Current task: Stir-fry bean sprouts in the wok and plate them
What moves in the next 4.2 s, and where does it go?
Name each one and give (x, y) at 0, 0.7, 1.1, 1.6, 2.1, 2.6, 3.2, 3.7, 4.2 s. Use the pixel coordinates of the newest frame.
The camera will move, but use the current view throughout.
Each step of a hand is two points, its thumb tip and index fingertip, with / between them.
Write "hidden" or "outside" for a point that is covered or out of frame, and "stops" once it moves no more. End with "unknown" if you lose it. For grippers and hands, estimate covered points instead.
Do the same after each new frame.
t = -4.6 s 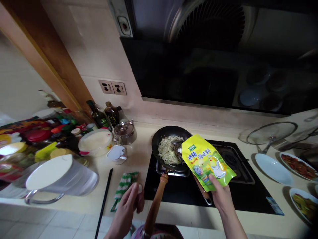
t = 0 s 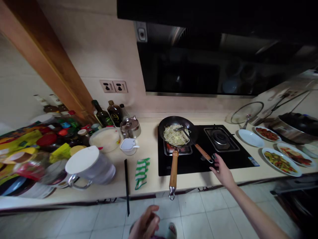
metal spatula with wooden handle: (197, 146) (186, 143) (197, 124) (205, 137) (195, 153) (195, 128) (197, 149) (195, 129) (193, 142)
left hand: (157, 216)/(159, 211) (175, 179)/(175, 183) (174, 181)/(174, 183) (175, 179)/(174, 183) (176, 179)/(175, 182) (175, 180)/(174, 180) (177, 178)/(174, 185) stops
right hand: (212, 166)/(215, 155) (194, 153)/(189, 151) (205, 119)/(204, 122) (216, 141)/(210, 139) (204, 160)/(196, 159) (202, 126)/(199, 126) (208, 155)/(202, 156) (203, 126)/(199, 127) (208, 152)/(200, 152)

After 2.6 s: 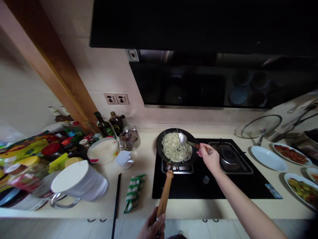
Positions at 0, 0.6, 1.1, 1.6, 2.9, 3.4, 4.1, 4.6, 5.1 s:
metal spatula with wooden handle: (195, 145) (192, 174) (194, 146) (188, 164) (200, 142) (196, 160) (189, 154) (195, 142) (205, 173)
left hand: (164, 212)/(166, 209) (166, 211)/(164, 217) (164, 212)/(165, 216) (166, 211)/(165, 216) (163, 213)/(161, 206) (164, 213)/(162, 206) (164, 213)/(162, 207) (162, 214)/(160, 206) (164, 216)/(163, 207)
right hand: (201, 144)/(198, 144) (203, 186)/(196, 186) (201, 145)/(198, 146) (204, 183)/(193, 180) (209, 142)/(207, 142) (213, 177)/(205, 178) (206, 174)/(197, 173) (200, 151)/(196, 149) (222, 187)/(210, 186)

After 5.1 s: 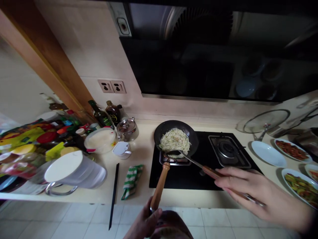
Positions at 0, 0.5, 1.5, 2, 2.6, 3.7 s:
metal spatula with wooden handle: (204, 169) (196, 137) (187, 150) (184, 153) (193, 151) (189, 158)
left hand: (159, 206)/(159, 196) (162, 208)/(161, 196) (162, 207)/(161, 196) (162, 207)/(162, 195) (161, 207)/(160, 195) (120, 187)/(117, 191)
right hand: (221, 186)/(208, 184) (201, 134)/(199, 135) (201, 163)/(195, 163) (199, 166)/(191, 167) (206, 166)/(198, 166) (211, 182)/(209, 175)

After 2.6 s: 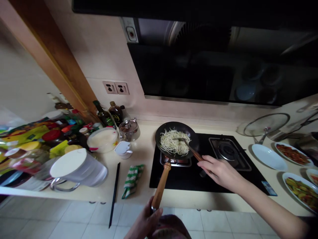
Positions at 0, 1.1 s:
metal spatula with wooden handle: (194, 152) (189, 159)
left hand: (162, 207)/(160, 195) (120, 186)/(118, 190)
right hand: (206, 166)/(198, 166) (211, 183)/(209, 176)

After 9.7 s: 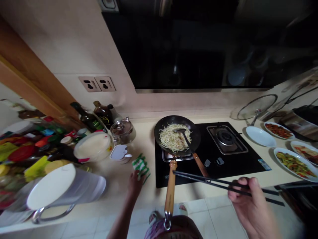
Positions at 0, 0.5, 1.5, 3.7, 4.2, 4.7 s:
metal spatula with wooden handle: (193, 153) (193, 153) (193, 153) (207, 129) (201, 119) (189, 141)
pair of long black chopsticks: (229, 187) (139, 214) (112, 191) (105, 211) stops
left hand: (140, 177)/(138, 175) (126, 231)/(133, 214) (113, 196)/(110, 194) (174, 203)/(170, 189) unknown
right hand: (249, 178)/(239, 184) (124, 212)/(126, 223) (214, 182)/(212, 176) (209, 125)/(208, 129) (206, 115)/(205, 117) (204, 149)/(199, 151)

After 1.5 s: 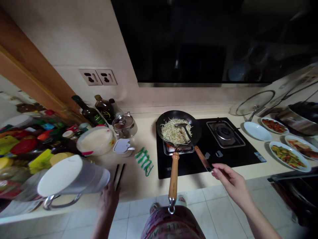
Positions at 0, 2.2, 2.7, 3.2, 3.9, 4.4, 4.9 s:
metal spatula with wooden handle: (195, 146) (209, 122) (203, 113) (192, 133) (208, 134) (207, 131) (200, 144)
pair of long black chopsticks: (117, 181) (112, 198) stops
bean sprouts: (175, 131) (178, 129) (175, 130) (177, 135) (182, 130) (180, 132) (177, 132)
left hand: (118, 185)/(115, 184) (178, 188)/(172, 178) unknown
right hand: (215, 170)/(213, 165) (212, 117)/(210, 121) (209, 108)/(207, 110) (206, 140)/(201, 142) (222, 134)/(218, 138) (220, 141)/(214, 141) (210, 150)/(206, 145)

